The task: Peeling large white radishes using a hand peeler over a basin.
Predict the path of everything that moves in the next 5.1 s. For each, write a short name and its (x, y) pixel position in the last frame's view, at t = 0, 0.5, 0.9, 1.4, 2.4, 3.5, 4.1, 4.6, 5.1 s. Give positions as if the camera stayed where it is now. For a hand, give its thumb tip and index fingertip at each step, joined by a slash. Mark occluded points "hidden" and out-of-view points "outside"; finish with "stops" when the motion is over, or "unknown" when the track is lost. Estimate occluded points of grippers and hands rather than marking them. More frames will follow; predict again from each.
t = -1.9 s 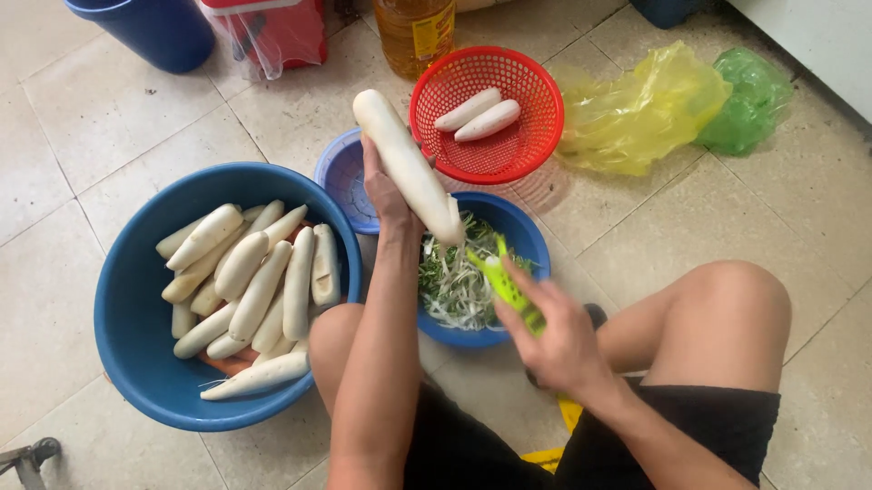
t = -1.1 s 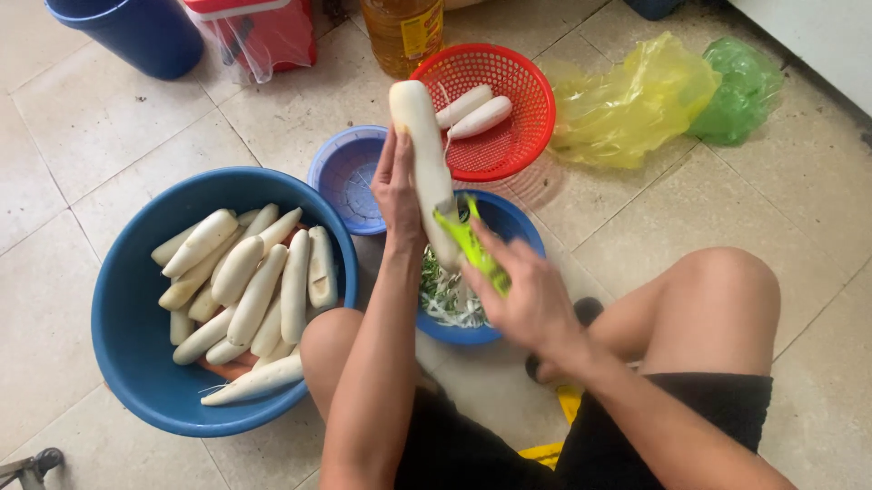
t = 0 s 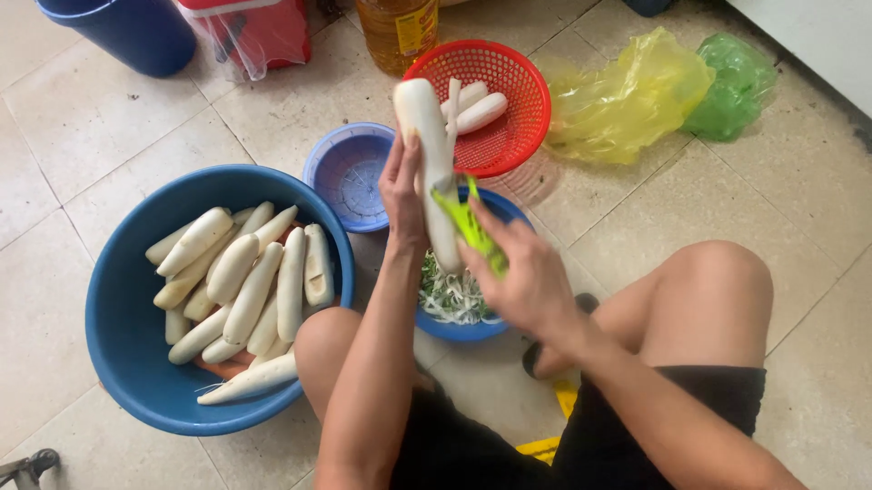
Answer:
lime green hand peeler: (470, 227) (479, 187) (484, 141) (493, 270) (490, 302) (469, 261) (477, 153) (469, 241) (484, 196)
large white radish: (431, 174) (438, 189) (449, 195) (397, 170) (396, 158) (416, 172) (449, 192) (430, 173) (436, 176)
left hand: (422, 144)/(431, 123) (412, 147)/(441, 133) (432, 157)/(456, 146) (358, 141)/(393, 135) (360, 129)/(380, 112) (405, 147)/(415, 127) (431, 159)/(449, 129) (421, 151)/(422, 118) (407, 143)/(433, 129)
right hand: (469, 247)/(480, 192) (473, 212)/(488, 160) (472, 167)/(493, 110) (484, 294)/(490, 242) (484, 317)/(487, 264) (470, 282)/(475, 228) (470, 184)/(485, 128) (467, 263)/(474, 207) (477, 223)/(490, 169)

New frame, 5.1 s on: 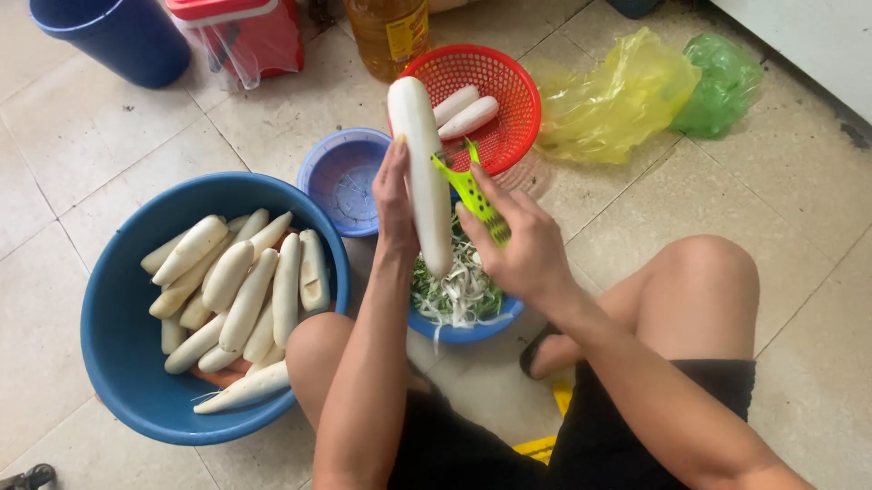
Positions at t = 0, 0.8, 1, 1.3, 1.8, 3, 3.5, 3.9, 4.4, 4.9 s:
lime green hand peeler: (470, 192) (464, 306) (477, 265) (457, 159) (454, 206) (453, 169) (470, 238) (464, 135) (452, 275) (463, 200)
large white radish: (424, 174) (387, 164) (383, 171) (433, 187) (418, 177) (428, 189) (399, 173) (433, 188) (393, 164) (417, 178)
left hand: (394, 143)/(420, 128) (365, 141)/(377, 122) (341, 144)/(382, 138) (411, 159)/(430, 133) (404, 153)/(417, 126) (409, 162)/(428, 142) (361, 144)/(401, 139) (411, 162)/(436, 138) (369, 144)/(393, 129) (390, 147)/(413, 133)
right hand: (464, 219)/(475, 166) (460, 320)/(462, 269) (468, 290)/(475, 238) (450, 185)/(465, 130) (451, 230)/(459, 176) (447, 200)/(460, 142) (462, 262)/(469, 211) (452, 161)/(472, 108) (448, 294)/(452, 241) (455, 227)/(465, 175)

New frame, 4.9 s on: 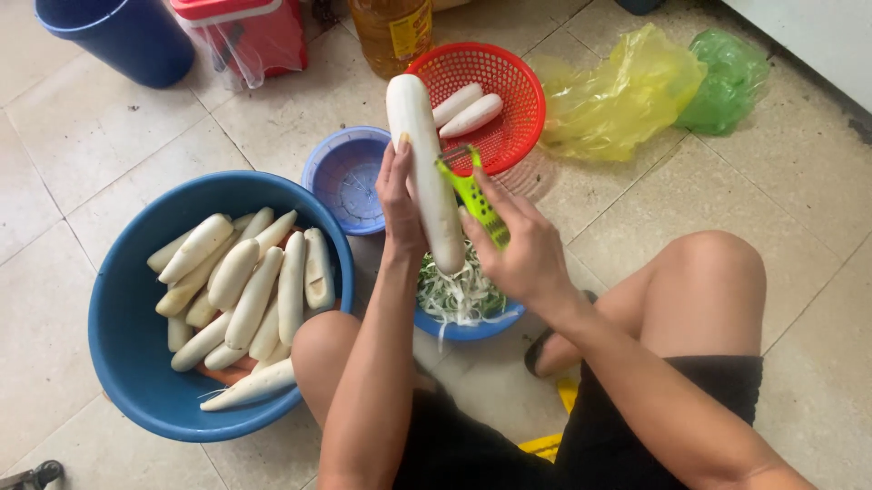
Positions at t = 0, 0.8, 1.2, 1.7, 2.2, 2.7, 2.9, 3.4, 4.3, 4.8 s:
lime green hand peeler: (473, 196) (463, 238) (482, 228) (469, 134) (461, 234) (478, 198) (471, 146) (468, 281) (460, 178) (487, 236)
large white radish: (426, 173) (418, 162) (410, 169) (443, 188) (415, 169) (431, 179) (447, 192) (400, 161) (437, 181) (416, 172)
left hand: (399, 142)/(422, 128) (394, 138)/(423, 124) (371, 136)/(410, 137) (414, 154)/(452, 136) (389, 140)/(425, 136) (389, 140)/(428, 133) (415, 150)/(449, 124) (370, 133)/(397, 121) (405, 147)/(427, 131) (373, 138)/(411, 128)
right hand: (465, 223)/(475, 171) (461, 261)/(469, 207) (477, 253)/(487, 203) (458, 157)/(477, 103) (459, 258)/(465, 204) (470, 224)/(483, 171) (461, 174)/(479, 118) (464, 299)/(467, 245) (455, 214)/(469, 159) (481, 260)/(490, 208)

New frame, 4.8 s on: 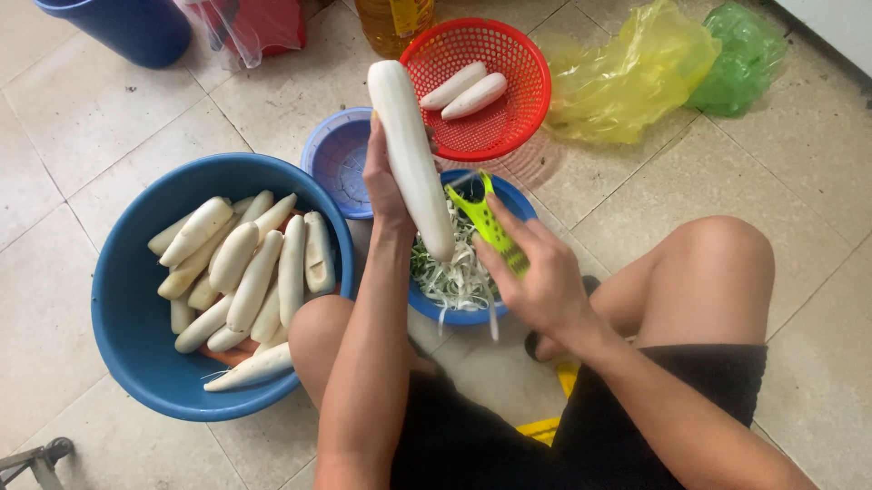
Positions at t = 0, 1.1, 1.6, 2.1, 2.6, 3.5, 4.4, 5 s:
lime green hand peeler: (488, 223) (531, 249) (558, 124) (723, 150) (717, 143) (702, 123) (642, 107) (613, 121)
large white radish: (410, 159) (217, 224) (353, 176) (496, 129) (491, 127) (482, 122) stops
left hand: (370, 122)/(410, 111) (162, 208)/(218, 196) (371, 177)/(362, 172) (493, 131)/(491, 129) (502, 332)/(484, 327) (510, 294)/(474, 310) (438, 192)/(432, 196) (423, 215)/(419, 221)
right hand: (482, 248)/(491, 194) (523, 261)/(531, 234) (556, 149)/(559, 116) (577, 273)/(603, 248) (634, 287)/(639, 259) (673, 144)/(676, 133) (628, 137)/(632, 81) (607, 147)/(606, 98)

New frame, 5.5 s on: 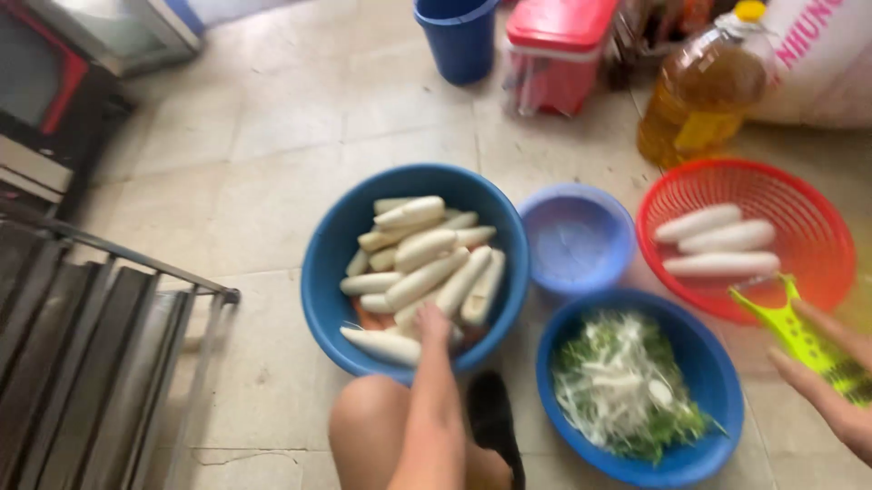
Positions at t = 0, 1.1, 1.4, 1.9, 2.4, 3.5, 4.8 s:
lime green hand peeler: (804, 338) (659, 418) (615, 428) (647, 322) (656, 262) (649, 248) (660, 248)
large white radish: (459, 286) (494, 279) (523, 275) (554, 292) (597, 302) (589, 279) (593, 284)
left hand: (442, 312)/(432, 303) (442, 219)/(493, 230) (488, 204)/(535, 225) (553, 228)/(585, 253) (593, 245)/(628, 250) (585, 222)/(623, 216) (592, 237)/(625, 238)
right hand: (774, 360)/(792, 306) (650, 410)/(659, 421) (607, 425)/(623, 433) (634, 352)/(651, 320) (627, 286)/(679, 244) (623, 276)/(672, 231) (635, 271)/(685, 226)

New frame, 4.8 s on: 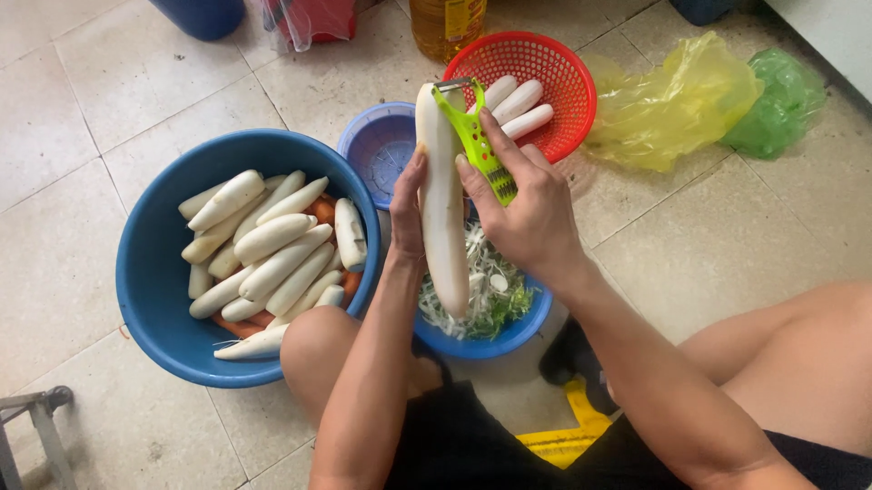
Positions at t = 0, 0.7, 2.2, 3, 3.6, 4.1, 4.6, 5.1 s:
lime green hand peeler: (474, 139) (483, 201) (480, 146) (497, 252) (486, 143) (489, 310) (480, 177) (479, 203)
large white radish: (441, 200) (424, 182) (448, 209) (408, 168) (450, 210) (392, 167) (440, 203) (444, 204)
left hand: (418, 156)/(449, 145) (389, 140)/(428, 132) (428, 161)/(449, 143) (367, 132)/(410, 113) (433, 161)/(462, 154) (352, 132)/(382, 123) (413, 150)/(450, 134) (423, 152)/(447, 142)
right hand: (464, 170)/(485, 110) (477, 235)/(490, 179) (471, 179)/(492, 119) (494, 284)/(502, 229) (477, 174)/(498, 117) (485, 332)/(488, 275) (475, 209)/(490, 151) (475, 230)/(490, 172)

